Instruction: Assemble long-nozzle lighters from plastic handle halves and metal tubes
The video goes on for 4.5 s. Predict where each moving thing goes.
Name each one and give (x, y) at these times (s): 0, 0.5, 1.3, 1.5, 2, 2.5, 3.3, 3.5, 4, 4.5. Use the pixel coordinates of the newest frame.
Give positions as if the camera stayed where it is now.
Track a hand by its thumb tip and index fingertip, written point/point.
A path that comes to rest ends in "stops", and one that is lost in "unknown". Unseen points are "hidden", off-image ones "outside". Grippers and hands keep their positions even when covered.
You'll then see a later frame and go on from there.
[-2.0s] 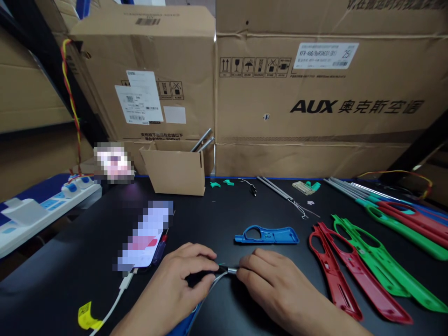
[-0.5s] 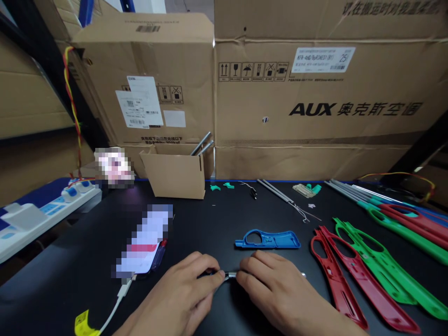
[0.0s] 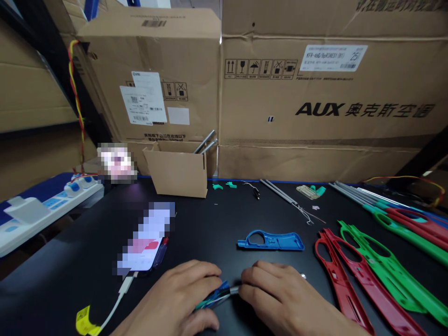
blue lighter handle half with green trigger: (209, 301) (218, 289) (196, 303) (197, 306) (198, 310) (197, 313) (190, 301) (190, 301) (192, 315) (191, 302)
silver metal nozzle tube: (235, 290) (233, 288) (235, 287) (232, 290) (229, 294) (228, 297) (227, 293) (226, 295) (222, 299) (227, 289)
left hand: (216, 319)/(224, 290) (209, 299)/(222, 299) (214, 291)/(220, 299) (214, 290)/(221, 299) (213, 288)/(218, 299) (217, 289)/(220, 300) (213, 298)/(221, 296) (214, 299)/(220, 298) (213, 298)/(215, 302) (209, 305)/(224, 300)
right hand: (254, 298)/(241, 298) (249, 294)/(235, 293) (247, 276)/(235, 294) (244, 281)/(233, 295) (242, 282)/(231, 302) (242, 289)/(226, 307) (240, 286)/(226, 301) (239, 288)/(224, 301) (239, 296)/(224, 310) (235, 290)/(225, 294)

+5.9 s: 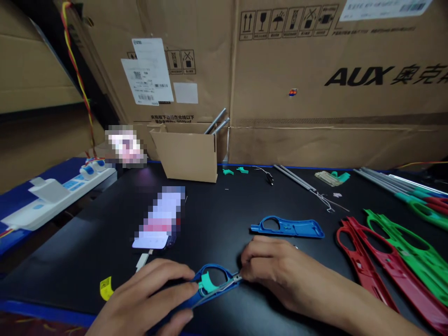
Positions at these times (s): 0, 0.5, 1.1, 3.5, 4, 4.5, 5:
blue lighter handle half with green trigger: (202, 290) (202, 297) (232, 284) (248, 279) (250, 281) (250, 280) (254, 283)
silver metal nozzle tube: (239, 277) (262, 264) (297, 259) (328, 266) (335, 269) (336, 270) (340, 274)
left hand: (191, 309)/(205, 294) (189, 312)/(205, 312) (221, 292)/(240, 293) (242, 279)/(250, 290) (244, 283)/(253, 294) (245, 287)/(253, 296) (247, 287)/(256, 297)
right hand: (254, 273)/(245, 293) (249, 278)/(239, 291) (270, 282)/(249, 284) (266, 282)/(258, 287) (271, 285)/(260, 289) (268, 285)/(260, 292) (282, 295)/(270, 297)

